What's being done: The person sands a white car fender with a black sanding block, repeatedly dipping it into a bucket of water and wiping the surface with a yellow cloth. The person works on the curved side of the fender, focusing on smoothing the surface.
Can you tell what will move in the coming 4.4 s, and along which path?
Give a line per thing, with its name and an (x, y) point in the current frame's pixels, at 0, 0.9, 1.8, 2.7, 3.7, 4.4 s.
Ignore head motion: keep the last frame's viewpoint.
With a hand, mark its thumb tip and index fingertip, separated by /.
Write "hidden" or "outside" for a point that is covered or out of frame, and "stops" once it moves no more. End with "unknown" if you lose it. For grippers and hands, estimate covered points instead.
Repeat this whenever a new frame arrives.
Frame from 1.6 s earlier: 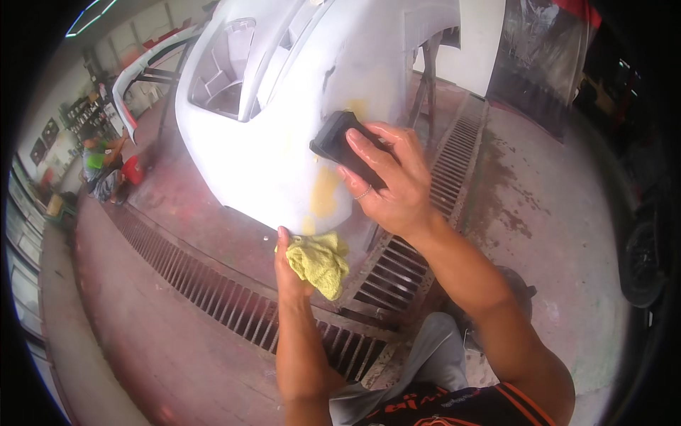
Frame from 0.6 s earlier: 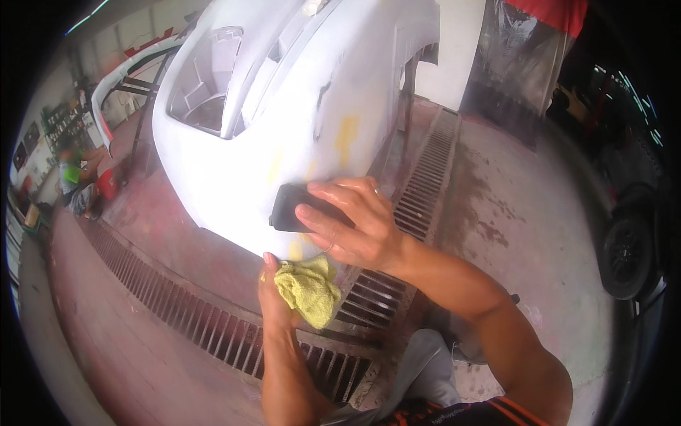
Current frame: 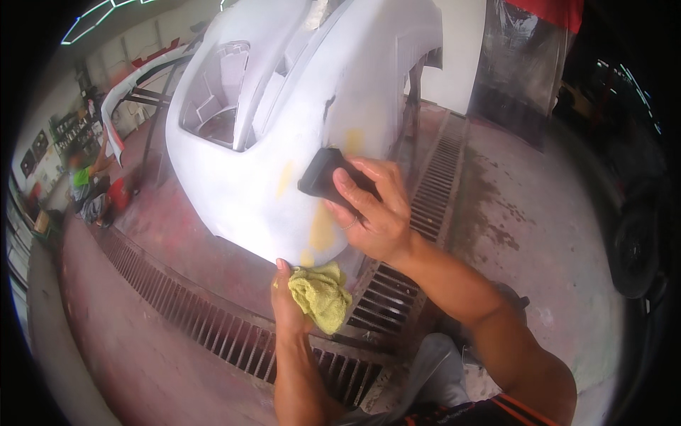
black sanding block: (335, 179) (324, 214) (343, 167) (376, 206) (321, 190) (311, 170)
right hand: (330, 201)/(330, 171) (323, 228)/(312, 206) (332, 193)/(343, 157) (364, 223)/(374, 196) (323, 215)/(310, 183) (308, 196)/(299, 160)

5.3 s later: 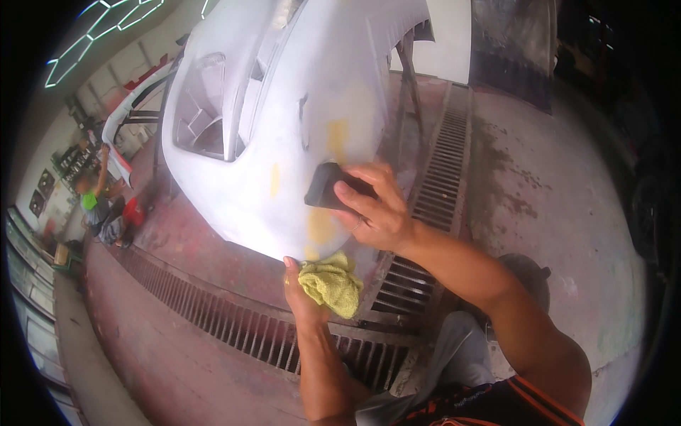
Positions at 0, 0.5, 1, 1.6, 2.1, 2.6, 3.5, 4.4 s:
black sanding block: (336, 189) (326, 191) (484, 248) (508, 314) (508, 312) (492, 306) hidden hidden
yellow cloth: (330, 283) (332, 281) (320, 304) (274, 228) (274, 224) (261, 321) (302, 26) (317, 308)
left hand: (284, 258)/(310, 244) (284, 257)/(308, 241) (297, 274)/(306, 277) (269, 230)/(307, 161) (274, 227)/(301, 148) (319, 299)/(333, 246) (336, 38)/(279, 15) (325, 302)/(309, 309)
right hand: (334, 210)/(331, 184) (327, 213)/(315, 190) (482, 258)/(486, 241) (506, 321)/(512, 306) (506, 319)/(512, 304) (494, 314)/(495, 299) (482, 312)/(483, 305) (477, 306)/(479, 298)

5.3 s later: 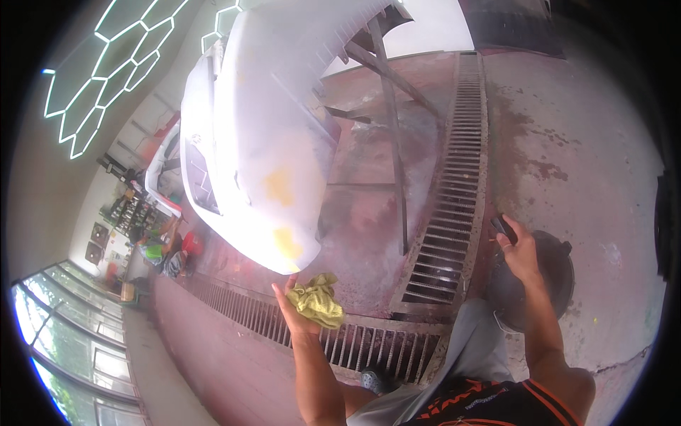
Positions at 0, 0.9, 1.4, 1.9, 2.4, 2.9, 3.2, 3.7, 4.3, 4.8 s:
black sanding block: (504, 229) (315, 193) (271, 84) (259, 142) (249, 144) (221, 115) (231, 168) (236, 194) (219, 130) (244, 202)
yellow cloth: (316, 301) (318, 285) (320, 284) (321, 284) (325, 281) (329, 281) (326, 284) (330, 281) stops
left hand: (271, 285)/(297, 274) (273, 269)/(300, 254) unknown
right hand: (502, 237)/(505, 216) (312, 208)/(311, 186) (269, 109)/(271, 84) (261, 151)/(249, 129) (254, 149)/(234, 132) (233, 119)/(215, 111) (235, 155)/(216, 145) (241, 190)/(225, 180) (240, 156)/(218, 150) (266, 218)/(241, 216)

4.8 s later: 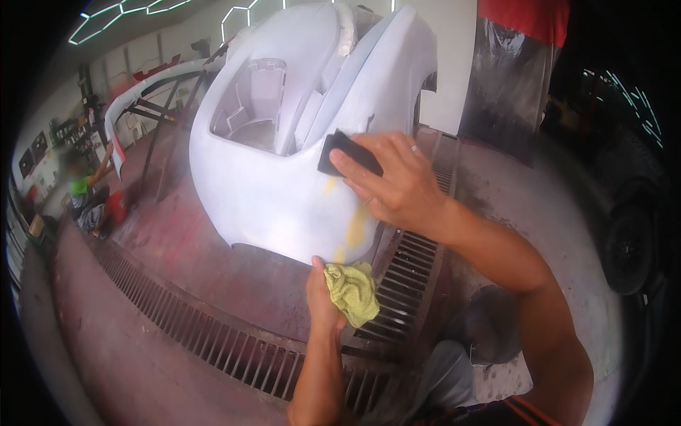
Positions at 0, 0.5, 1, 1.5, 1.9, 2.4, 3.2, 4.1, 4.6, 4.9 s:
black sanding block: (348, 158) (345, 181) (319, 151) (509, 248) (468, 323) hidden hidden (441, 315) (444, 229) (348, 175)
yellow cloth: (352, 292) (361, 290) (355, 288) (339, 288) (331, 285) (342, 285) (348, 286) (364, 103) (339, 169) (286, 239)
left hand: (313, 257)/(345, 252) (331, 254)/(347, 252) (334, 255)/(344, 249) (312, 264)/(321, 255) (304, 257)/(309, 242) (313, 259)/(320, 242) (327, 258)/(332, 255) (392, 75)/(378, 48) (357, 153)/(343, 132) (286, 206)/(285, 201)
right hand: (359, 190)/(339, 170) (344, 196)/(321, 168) (329, 187)/(306, 157) (503, 253)/(516, 246) (466, 327)/(466, 324) (463, 342)/(462, 337) (437, 317)/(439, 309) (439, 320)/(444, 310) (436, 239)/(447, 213) (342, 198)/(340, 170)

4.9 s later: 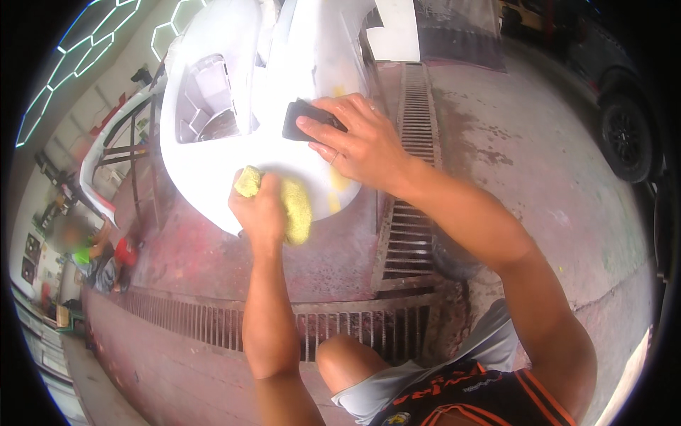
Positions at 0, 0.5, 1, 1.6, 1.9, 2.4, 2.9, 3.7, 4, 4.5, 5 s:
black sanding block: (312, 124) (310, 118) (288, 117) (302, 120) (347, 119) (299, 101) (345, 153) (323, 115) (333, 137) (313, 124) (303, 111)
yellow cloth: (281, 202) (305, 216) (315, 222) (323, 226) (326, 223) stops
left hand: (270, 174)/(268, 169) (284, 208)/(271, 208) (278, 220)/(293, 203) (294, 211)/(306, 198) (298, 206)/(312, 194) (300, 206)/(312, 196) (305, 206)/(314, 196) (302, 204)/(316, 195) stops
right hand: (315, 146)/(302, 122) (314, 142)/(295, 122) (305, 142)/(283, 122) (314, 143)/(289, 124) (343, 141)/(324, 116) (312, 129)/(294, 104) (341, 163)/(330, 137) (318, 133)/(299, 108) (333, 152)/(317, 126) (319, 148)/(292, 125) (310, 135)/(285, 112)

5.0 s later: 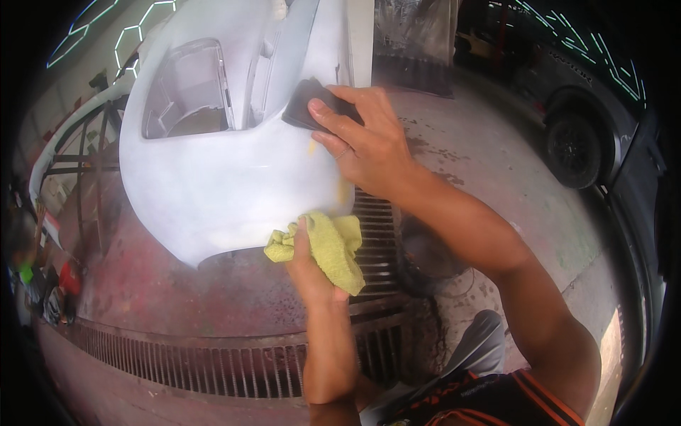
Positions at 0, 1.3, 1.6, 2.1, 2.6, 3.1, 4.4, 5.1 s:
black sanding block: (319, 109) (333, 114) (368, 168) (336, 138) (315, 114) (320, 139) (323, 128) (325, 156)
right hand: (316, 139)/(305, 104) (326, 142)/(326, 106) (357, 182)/(358, 151) (322, 163)/(317, 126) (318, 151)/(312, 112) (317, 164)/(309, 134) (321, 163)/(313, 125) (325, 183)/(314, 150)

